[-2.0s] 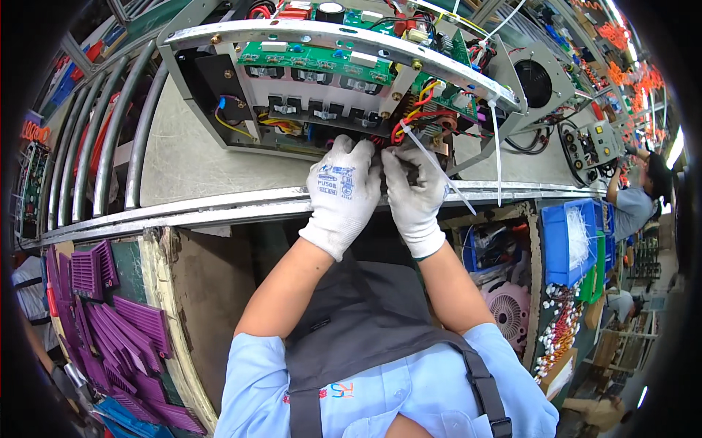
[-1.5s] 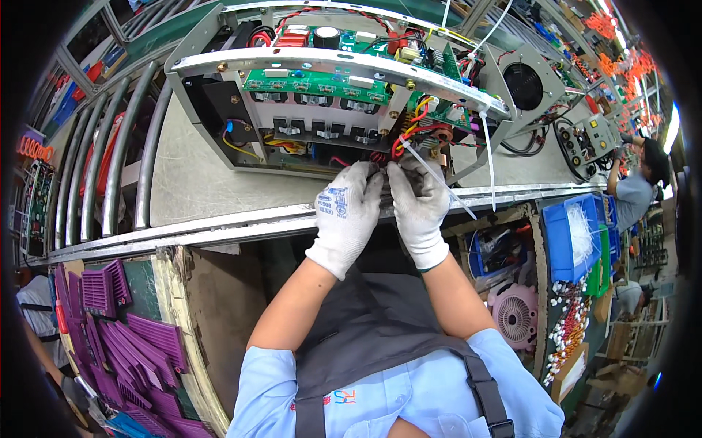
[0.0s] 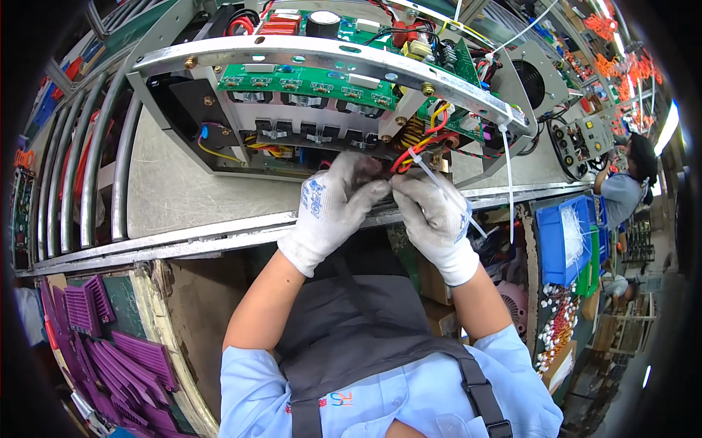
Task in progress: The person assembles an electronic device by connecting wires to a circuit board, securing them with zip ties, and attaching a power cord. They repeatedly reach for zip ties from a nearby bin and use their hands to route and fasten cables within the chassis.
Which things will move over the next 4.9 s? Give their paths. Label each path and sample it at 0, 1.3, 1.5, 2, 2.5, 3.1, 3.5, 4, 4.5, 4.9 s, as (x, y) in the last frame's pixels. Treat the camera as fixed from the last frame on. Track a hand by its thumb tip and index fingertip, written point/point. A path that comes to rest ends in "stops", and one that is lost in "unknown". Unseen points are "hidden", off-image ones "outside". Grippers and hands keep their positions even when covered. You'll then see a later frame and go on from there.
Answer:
open metal device chassis: (329, 93) (327, 91) (322, 87) (338, 90) (312, 71) hidden hidden hidden hidden hidden
open metal device chassis: (540, 82) (540, 82) (540, 82) (540, 82) (540, 82) (540, 82) (523, 88) (507, 76) (375, 30) (308, 24)
black power cord: (529, 145) (529, 145) (529, 145) (529, 145) (529, 145) (529, 145) (529, 145) (477, 146) (399, 157) (398, 156)
left hand: (378, 184)/(370, 170) (376, 180)/(363, 181) (374, 174)/(370, 186) (282, 167)/(266, 150) (248, 134)/(208, 126) (407, 187)/(435, 154) (457, 152)/(474, 132) (514, 56)/(520, 28) outside outside
right hand: (396, 196)/(396, 185) (375, 169)/(375, 158) (367, 171)/(368, 163) (433, 201)/(438, 181) (449, 121)/(454, 107) (406, 140)/(435, 111) (466, 119)/(500, 127) (454, 145)/(462, 125) (355, 178)/(359, 155) (378, 180)/(376, 145)

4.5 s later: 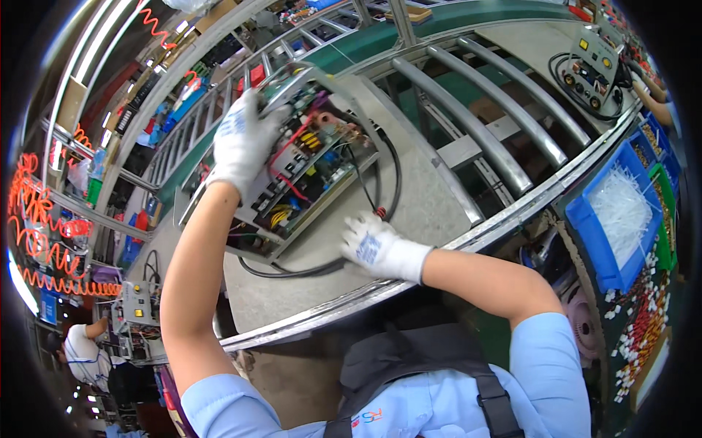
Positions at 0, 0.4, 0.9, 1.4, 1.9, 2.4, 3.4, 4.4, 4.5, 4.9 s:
open metal device chassis: (285, 164) (244, 194) (248, 213) (220, 234) (220, 234) (254, 224) (253, 353) stops
black power cord: (335, 263) (332, 265) (354, 240) (274, 255) (121, 162) (138, 304) (141, 415) (47, 299) (47, 300) (76, 322)
left hand: (283, 111)/(259, 105) (203, 182)/(188, 180) (225, 232)/(208, 215) (296, 282)/(286, 265) (120, 203)/(124, 209) (95, 294)/(99, 292) (137, 291)/(74, 239) (56, 355)/(52, 351) (58, 362)/(54, 361) (81, 378)/(71, 382)
right hand: (352, 268)/(350, 248) (367, 264)/(360, 233) (388, 198)/(372, 192) (324, 160)/(306, 154) (222, 120)/(220, 71) (286, 191)/(266, 165) (186, 410)/(186, 370) (220, 42)/(244, 45) (253, 16)/(284, 28) outside

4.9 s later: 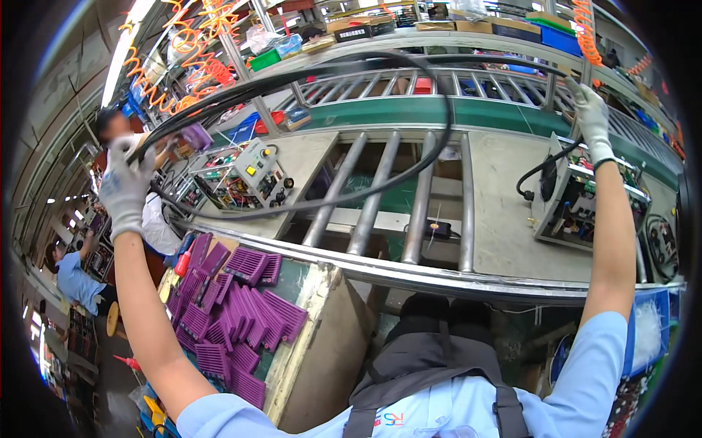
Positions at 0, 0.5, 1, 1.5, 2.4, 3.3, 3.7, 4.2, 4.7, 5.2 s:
open metal device chassis: (592, 203) (592, 203) (592, 203) (638, 206) (508, 182) stops
black power cord: (307, 82) (223, 210) (483, 156) (475, 159) (454, 198) (391, 196) (381, 193) (377, 193) (398, 210) (359, 218)
white zip tie: hidden hidden hidden hidden (653, 345) (428, 169) (422, 163) (425, 177) (423, 192) (409, 198)
left hand: (142, 155)/(122, 147) (135, 185)/(129, 186) (509, 131)/(495, 136) (477, 151)/(469, 150) (486, 178)/(476, 171) (395, 202)/(387, 167) (410, 215)/(394, 207) (403, 214)/(393, 205) (411, 201)/(412, 209) (409, 197)/(410, 206)
right hand: (569, 82)/(575, 91) (588, 132)/(585, 128) (534, 175)/(541, 167) (634, 188)/(641, 180) (647, 346)/(648, 345) (420, 199)/(408, 200) (420, 189)/(404, 186) (421, 211)/(402, 189) (416, 215)/(401, 179) (412, 221)/(397, 173)

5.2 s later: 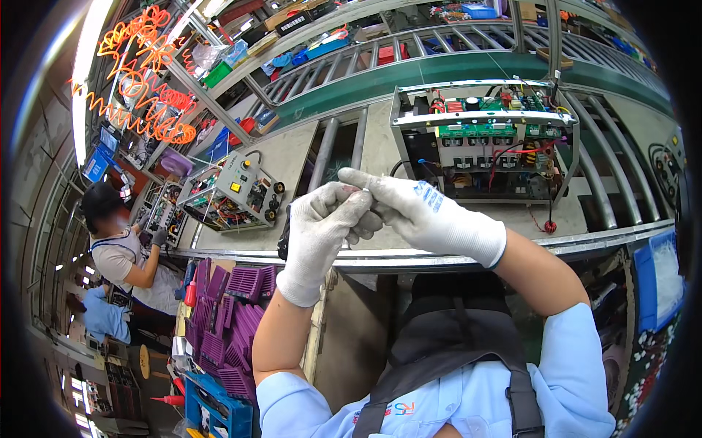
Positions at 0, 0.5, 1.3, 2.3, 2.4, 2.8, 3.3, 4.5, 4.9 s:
black power cord: (329, 219) (355, 210) (349, 151) (457, 95) (457, 95) hidden hidden hidden hidden
white zip tie: (366, 192) (358, 186) (360, 168) hidden hidden hidden hidden hidden hidden
red, yellow and black twisted wire: hidden hidden hidden hidden hidden hidden hidden (547, 293) (543, 148)
left hand: (364, 191)/(370, 199) (358, 191)/(353, 184) (376, 214)/(357, 184) (404, 171)/(369, 159) (387, 186)/(375, 164) (404, 165)/(374, 143) (484, 203)/(471, 169) (520, 226)/(523, 214) (541, 174)/(539, 160)
right hand: (377, 214)/(346, 169) (367, 223)/(350, 199) (380, 182)/(367, 154) (558, 124)/(545, 126) (561, 147)/(555, 139) unknown

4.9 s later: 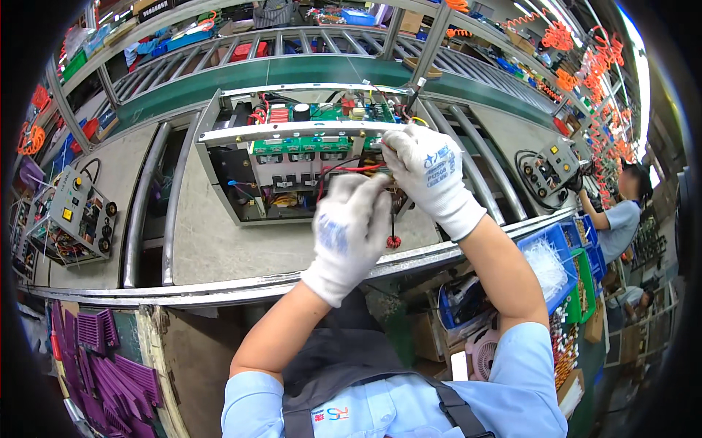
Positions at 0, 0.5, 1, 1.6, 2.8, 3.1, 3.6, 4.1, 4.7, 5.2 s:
red, yellow and black twisted wire: (386, 164) (380, 151) (375, 148) (428, 234) (401, 209) (392, 172) (399, 170) (379, 173) stops
red wire-wound ring with lead: (393, 241) (393, 241) (393, 241) (393, 241) (393, 241) (393, 241) (393, 241) (389, 238) (385, 235) (361, 207)
left hand: (382, 195)/(380, 178) (398, 157)/(404, 164) (395, 156)/(405, 165) (388, 158)/(397, 171) (364, 255)/(372, 269) (354, 242)/(355, 249) (357, 251)/(357, 252) (360, 253)/(357, 253) (326, 227)/(328, 218) (338, 205)/(337, 192)
right hand: (391, 148)/(391, 141) (390, 156)/(389, 148) (389, 157)/(387, 144) (389, 165)/(384, 146) (376, 258)/(364, 248) (365, 203)/(367, 204) (367, 205)/(367, 203) (362, 209)/(363, 207) (388, 237)/(382, 229) (358, 211)/(360, 199)

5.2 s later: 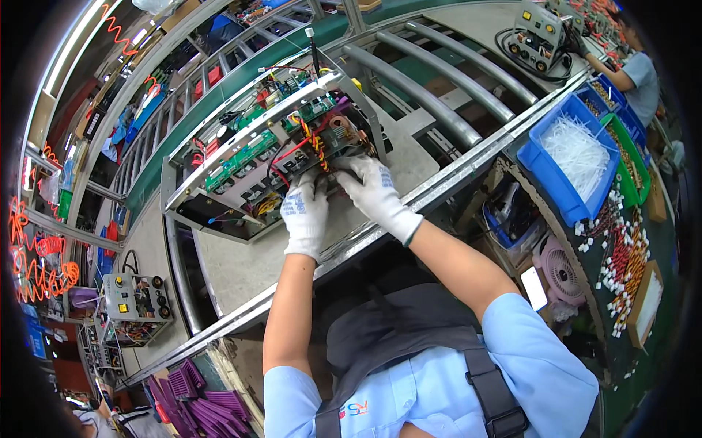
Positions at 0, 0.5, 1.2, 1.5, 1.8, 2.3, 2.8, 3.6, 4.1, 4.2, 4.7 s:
open metal device chassis: (274, 148) (274, 148) (274, 148) (274, 148) (274, 148) (274, 148) (274, 148) (285, 155) (270, 161) (263, 161) (271, 162)
red wire-wound ring with lead: (342, 173) (352, 155) (352, 166) (351, 166) (348, 169) (353, 169) (354, 177) (346, 215) stops
left hand: (322, 182)/(316, 170) (324, 190)/(321, 188) (322, 177)/(316, 173) (323, 175)/(316, 174) (318, 179)/(315, 178) (323, 176)/(320, 170) (327, 188)/(323, 180) (199, 181)/(191, 165) (179, 184)/(172, 170) (178, 184)/(170, 170) (177, 190)/(168, 173)
right hand: (340, 179)/(339, 166) (364, 166)/(362, 156) (358, 172)/(356, 163) (357, 173)/(355, 165) (356, 175)/(355, 168) (358, 174)/(355, 165) (359, 177)/(355, 167) (371, 161)/(374, 147) (616, 216)/(620, 221) (603, 213)/(608, 219) (647, 198)/(644, 198)

